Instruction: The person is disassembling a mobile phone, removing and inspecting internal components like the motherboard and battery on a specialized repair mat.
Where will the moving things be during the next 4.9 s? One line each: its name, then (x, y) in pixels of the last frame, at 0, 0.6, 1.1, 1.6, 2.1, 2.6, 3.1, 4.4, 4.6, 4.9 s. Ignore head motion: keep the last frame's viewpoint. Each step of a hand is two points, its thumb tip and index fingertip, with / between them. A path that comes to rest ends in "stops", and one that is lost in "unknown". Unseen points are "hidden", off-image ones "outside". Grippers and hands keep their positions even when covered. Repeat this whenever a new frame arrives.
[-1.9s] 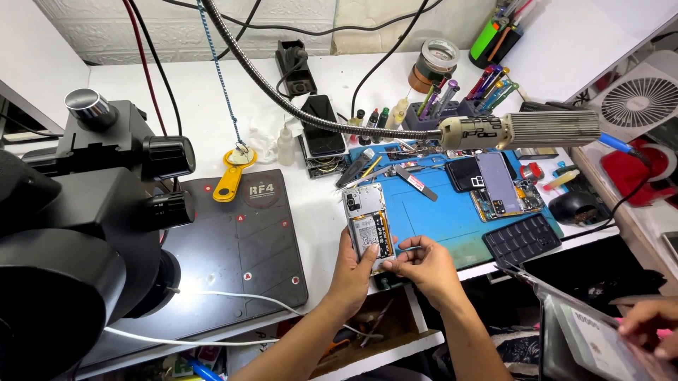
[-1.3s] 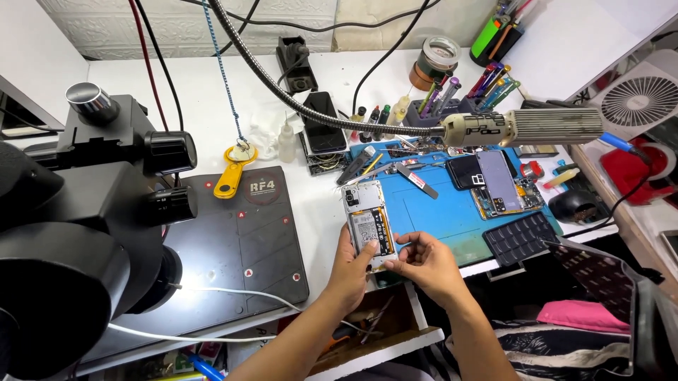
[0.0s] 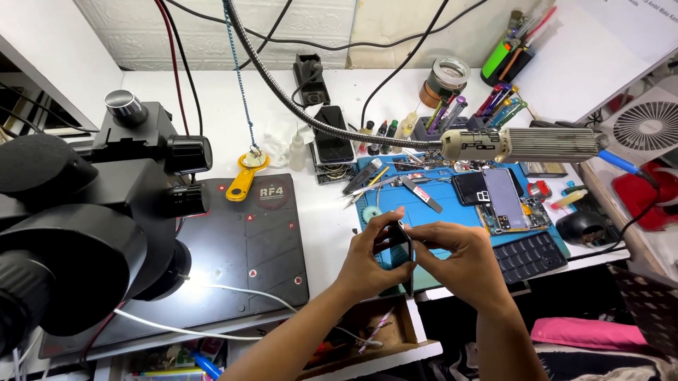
opened phone with white battery: (396, 252) (394, 245) (398, 244) (398, 244) (400, 246) (383, 237) (383, 237) (384, 240) stops
white phone midframe: (393, 230) (391, 225) (394, 226) (396, 227) (397, 230) (372, 217) (369, 215) (370, 218) (369, 218) (377, 218)
left hand: (415, 267)/(402, 211) (408, 258)/(397, 214) (413, 264)/(398, 218) (414, 264)/(397, 213) (416, 277)/(395, 208) (393, 254)/(366, 193) (389, 246)/(360, 190) (390, 249)/(367, 193) (388, 248)/(365, 194) (401, 259)/(366, 194)
right hand: (412, 244)/(402, 231) (406, 243)/(400, 224) (412, 256)/(404, 232) (414, 261)/(407, 226) (417, 260)/(408, 228) (407, 265)/(413, 220) (418, 270)/(421, 228) (412, 277)/(405, 235) (420, 280)/(406, 237) (405, 275)/(423, 236)

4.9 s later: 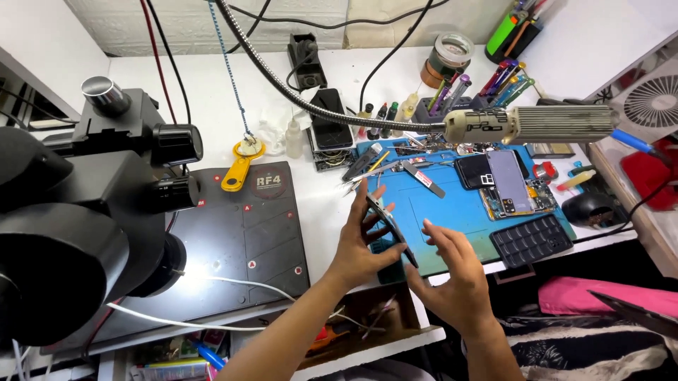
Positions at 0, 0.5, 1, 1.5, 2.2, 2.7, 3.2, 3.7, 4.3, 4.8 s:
opened phone with white battery: (390, 229) (393, 232) (378, 232) (377, 236) (385, 238) (390, 243) (389, 241) (392, 243) (394, 248) (380, 231)
white phone midframe: (377, 207) (393, 203) (373, 202) (371, 202) (434, 202) stops
left hand: (402, 248)/(365, 182) (344, 213)/(388, 206) (378, 233)/(378, 213) (382, 233)/(378, 212) (358, 224)/(385, 212) (368, 232)/(394, 216) (359, 227)/(387, 213) (364, 229)/(387, 215) (369, 230)/(393, 217) (352, 226)/(372, 210)
right hand: (408, 264)/(425, 224) (404, 263)/(398, 263) (399, 253)/(405, 240) (402, 246)/(404, 248) (436, 224)/(438, 211) (394, 226)/(394, 214) (408, 221)/(413, 207) (403, 225)/(400, 210) (408, 226)/(394, 212) (369, 254)/(409, 200)

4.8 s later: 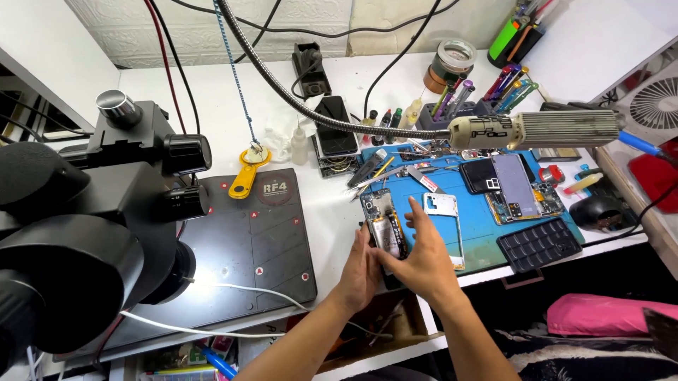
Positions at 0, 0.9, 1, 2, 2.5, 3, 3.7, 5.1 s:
opened phone with white battery: (385, 233) (386, 237) (386, 237) (400, 238) (460, 235) (464, 237) stops
white phone midframe: (441, 205) (444, 207) (443, 201) (398, 210) (457, 212) stops
lavender phone back cover: (514, 185) (514, 185) (514, 185) (514, 185) (514, 185) (514, 185) (514, 185) (525, 163)
left hand: (357, 229)/(377, 213) (360, 229)/(379, 217) (359, 229)/(379, 216) (373, 238)/(403, 219) (387, 242)/(383, 211) (394, 242)/(385, 210) (399, 229)/(387, 204) (402, 217)/(392, 198)
right hand: (374, 257)/(413, 202) (433, 241)/(473, 213) (432, 240)/(475, 209) (387, 254)/(424, 202) (453, 251)/(489, 206) (463, 233)/(501, 206) (513, 212)/(560, 190) (499, 192)/(493, 183)

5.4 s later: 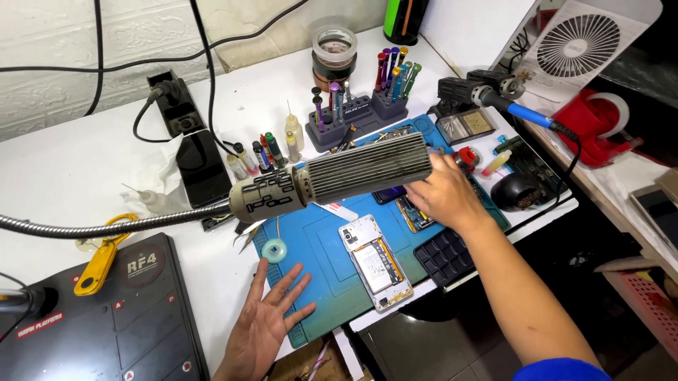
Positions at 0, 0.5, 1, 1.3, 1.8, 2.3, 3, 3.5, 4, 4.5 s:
lavender phone back cover: (432, 156) (407, 162) stops
white SIM card tray: (400, 180) (406, 160) stops
right hand: (408, 189)/(413, 186) (491, 186)/(494, 187) (653, 275)/(653, 270) (519, 256)/(519, 243) (477, 266)/(463, 243) (463, 261)/(452, 233) (437, 244)/(437, 214) (444, 245)/(440, 216) (441, 245)/(437, 211) (436, 240)/(428, 207)

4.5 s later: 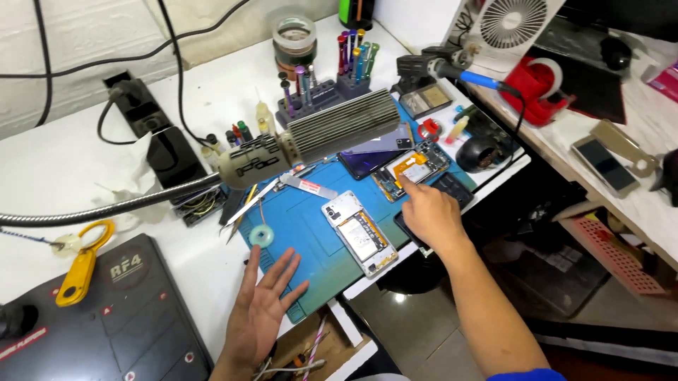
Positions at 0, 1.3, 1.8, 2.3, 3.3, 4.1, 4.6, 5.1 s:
left hand: (248, 277)/(254, 241) (249, 285)/(280, 237) (248, 281)/(277, 238) (262, 277)/(284, 241) (350, 175)/(343, 155) (315, 186)/(341, 163) (312, 170)/(332, 155) (355, 151)/(361, 133)

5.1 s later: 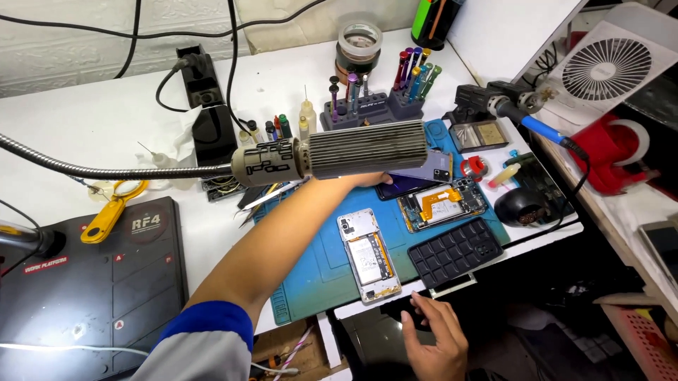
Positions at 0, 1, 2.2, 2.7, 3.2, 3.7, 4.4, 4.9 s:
opened phone with white battery: (369, 257) (369, 257) (359, 255) (359, 252) (364, 232) (351, 219) (350, 227) (353, 228)
white phone midframe: (358, 224) (358, 224) (352, 226) (354, 225) (357, 206) (345, 197) (341, 199) (340, 200)
lavender phone back cover: (420, 167) (341, 186) (300, 207) (297, 206) (310, 214) (307, 214) (302, 218) (302, 218)
left hand: (376, 175)/(388, 158) (317, 215)/(321, 170) (276, 236)/(281, 174) (275, 236)/(278, 175) (290, 241)/(297, 179) (298, 240)/(302, 179) (308, 266)/(306, 211) (316, 301)/(313, 246)
right hand: (406, 311)/(414, 294) (353, 283)/(393, 243) (350, 277)/(386, 224) (347, 271)/(382, 223) (351, 254)/(385, 210) (342, 238)/(371, 197) (334, 260)/(360, 227) (337, 277)/(355, 248)

